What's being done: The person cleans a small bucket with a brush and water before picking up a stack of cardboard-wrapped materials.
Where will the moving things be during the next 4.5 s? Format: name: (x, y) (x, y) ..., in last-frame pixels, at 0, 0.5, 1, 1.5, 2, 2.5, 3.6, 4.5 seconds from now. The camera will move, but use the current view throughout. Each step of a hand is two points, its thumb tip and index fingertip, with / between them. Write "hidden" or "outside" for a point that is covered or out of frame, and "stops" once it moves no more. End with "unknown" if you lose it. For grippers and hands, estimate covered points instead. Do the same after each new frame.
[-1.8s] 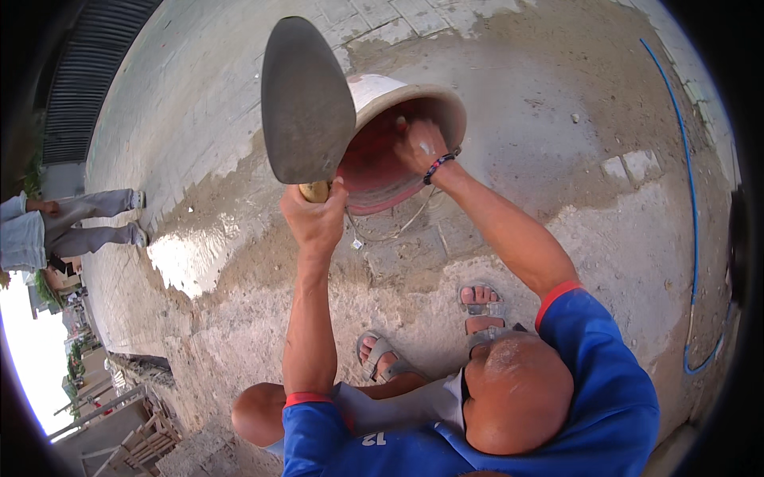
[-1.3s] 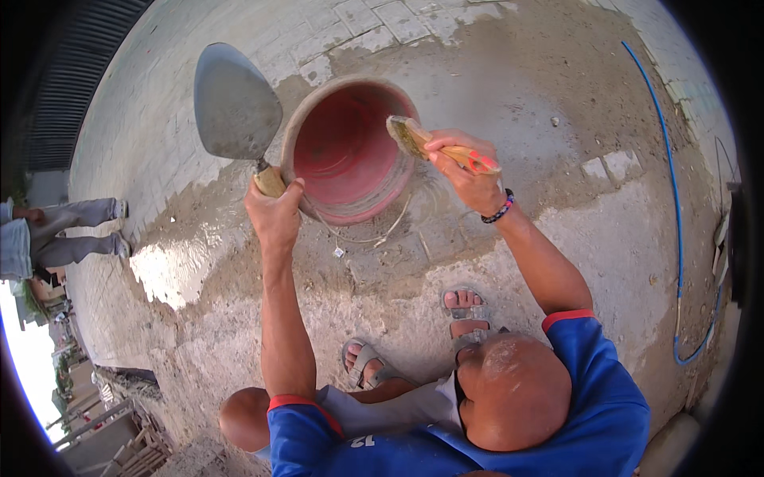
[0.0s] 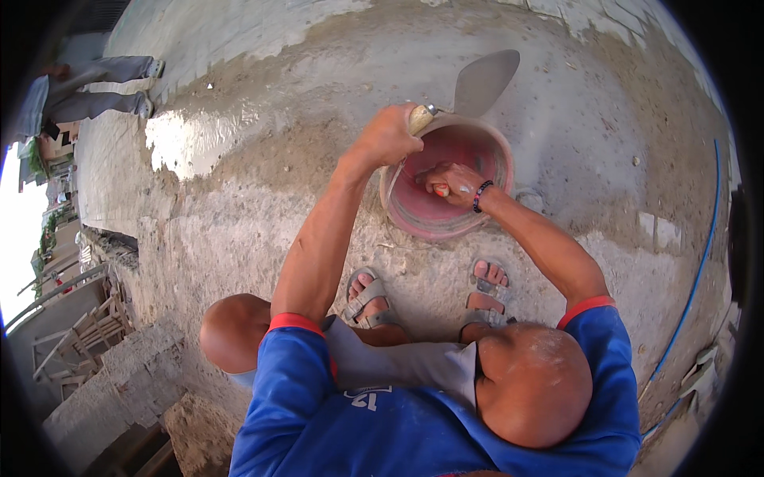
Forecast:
small red bucket: (446, 176) (458, 183) (481, 108) (422, 27) (457, 71) (495, 115) (508, 129) (477, 67)
steel trowel with wooden handle: (468, 98) (486, 102) (517, 126) (442, 54) (393, 14) (385, 32) (505, 151) (480, 98)
paintbrush with orange-tipped handle: (438, 188) (461, 149) (462, 167) (647, 134) (636, 134) (572, 163) (581, 164) hidden
left hand: (418, 144)/(422, 122) (437, 149)/(434, 130) (454, 129)/(451, 106) (392, 77)/(379, 63) (400, 79)/(385, 67) (422, 105)/(408, 91) (463, 143)/(461, 108) (431, 98)/(431, 98)
right hand: (445, 189)/(437, 186) (457, 158)/(462, 156) (472, 155)/(470, 150) (664, 149)/(665, 143) (651, 142)/(650, 141) (576, 131)/(565, 132) (563, 151)/(568, 152) (654, 196)/(657, 195)

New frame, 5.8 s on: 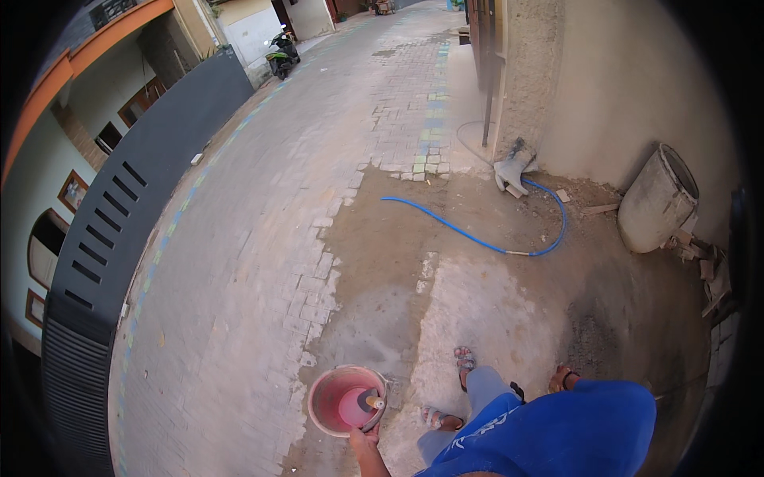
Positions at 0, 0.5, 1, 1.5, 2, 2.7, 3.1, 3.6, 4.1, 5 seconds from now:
small red bucket: (347, 402) (403, 305) (480, 213) (533, 192) (601, 166) (635, 145) (655, 129) (686, 148) (710, 186) (727, 226)
steel trowel with wooden handle: (370, 401) (426, 312) (495, 232) (542, 209) (603, 179) (638, 158) (657, 141) (686, 159) (709, 197) (726, 234)
paintbrush with orange-tipped handle: (556, 382) (565, 403) (565, 395) (575, 387) (592, 361) (682, 223) (676, 199) (676, 199) hidden hidden
left hand: (356, 424)/(360, 419) (405, 334)/(409, 330) (473, 239)/(475, 241) (524, 202)/(525, 205) (589, 166)/(591, 170) (625, 142)/(626, 145) (644, 122)/(648, 127) (679, 145)/(677, 147) (703, 182)/(702, 183) (723, 220)/(722, 223)
right hand: (550, 379)/(552, 377) (576, 378)/(577, 382) (595, 369)/(591, 373) (609, 354)/(605, 359) (627, 332)/(623, 332) (699, 189)/(699, 190) (702, 178)/(704, 181) (651, 296)/(648, 293) (691, 317)/(686, 322) (691, 327)/(689, 324)

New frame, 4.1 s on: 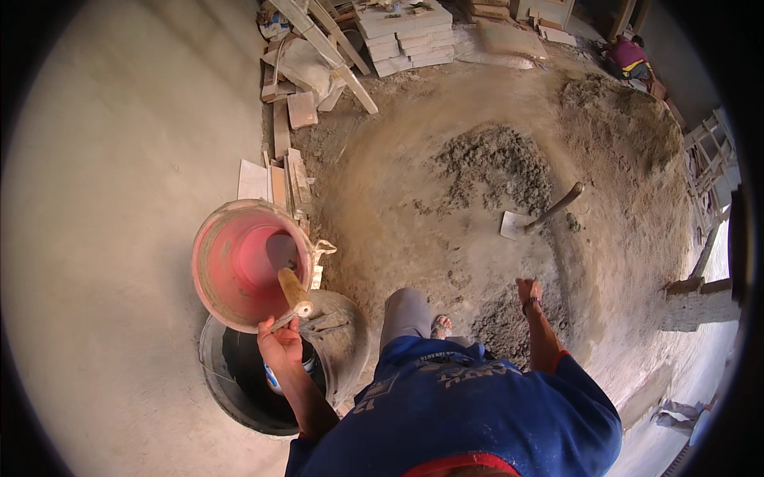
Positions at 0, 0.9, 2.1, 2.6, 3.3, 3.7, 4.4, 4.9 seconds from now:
small red bucket: (253, 266) (300, 104) outside outside outside outside (382, 5) (383, 8)
steel trowel with wooden handle: (286, 272) (316, 89) outside outside outside outside outside (393, 3)
left hand: (267, 319)/(269, 315) (305, 168)/(308, 167) (380, 19)/(382, 23) (421, 5)/(422, 10) (414, 3)/(414, 9) (385, 22)/(385, 26) (388, 30)/(389, 34) (391, 31)/(392, 34)
right hand: (519, 282)/(522, 287) (514, 253)/(513, 261) (502, 105)/(504, 109) (516, 99)/(512, 103) (524, 54)/(526, 60) (515, 34)/(517, 39) stops

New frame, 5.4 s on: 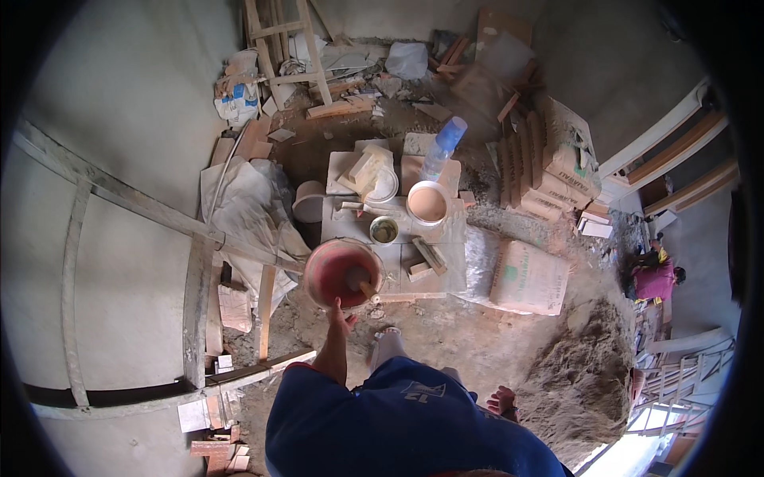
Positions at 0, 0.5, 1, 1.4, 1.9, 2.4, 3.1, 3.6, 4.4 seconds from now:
left hand: (336, 297)/(335, 305) (330, 322)/(326, 325) (354, 314)/(350, 314) (380, 317)/(375, 316) (434, 337)/(427, 336) (456, 298)/(450, 299) (444, 313)/(439, 312) (489, 287)/(481, 283) (534, 287)/(528, 278)
right hand: (498, 393)/(500, 387) (493, 395)/(494, 390) (494, 410)/(495, 406) (495, 427)/(495, 423) (513, 438)/(512, 434) (534, 411)/(526, 413) (671, 403)/(674, 396) (530, 415)/(531, 414) (510, 430)/(510, 429)

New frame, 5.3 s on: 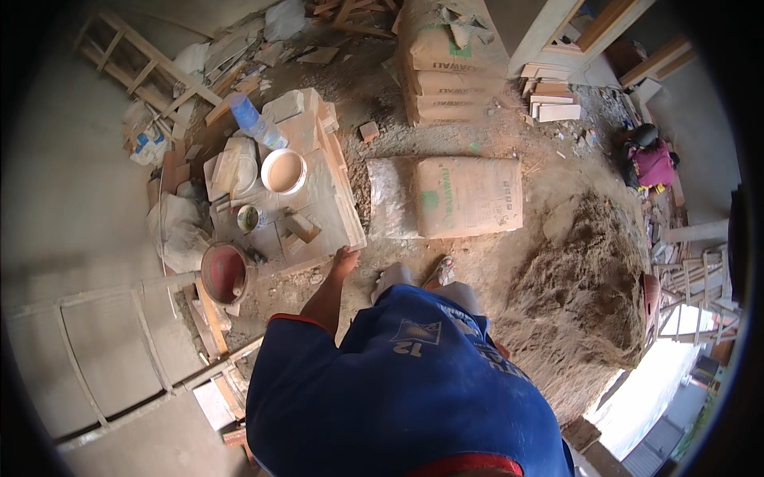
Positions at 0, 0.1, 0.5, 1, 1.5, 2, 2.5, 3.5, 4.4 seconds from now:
left hand: (358, 251)/(351, 247) (350, 250)/(343, 247) (356, 280)/(354, 280) (368, 284)/(363, 285) (364, 272)/(363, 273) (341, 231)/(341, 232) (303, 161)/(304, 165) (259, 60)/(260, 63) (302, 1)/(303, 4)
right hand: (494, 345)/(496, 340) (501, 330)/(501, 325) (536, 287)/(534, 284) (519, 231)/(516, 228) (505, 208)/(500, 208) (475, 143)/(471, 144) (432, 79)/(429, 82) (367, 28)/(367, 33) outside

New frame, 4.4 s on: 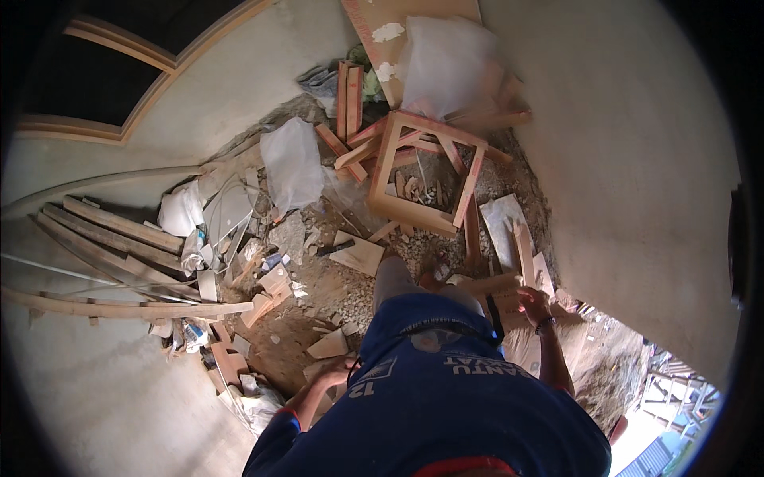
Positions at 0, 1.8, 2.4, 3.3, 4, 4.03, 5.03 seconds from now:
square cardboard packaging frame: (427, 173) (427, 173) (422, 168) (422, 137) (441, 121) (442, 124) (470, 81)
left hand: (358, 369)/(360, 368) (384, 209)/(383, 209) (383, 171)/(372, 158) (365, 139)/(364, 138) (382, 138)/(384, 123) (384, 144)/(389, 126) (422, 142)/(419, 116)

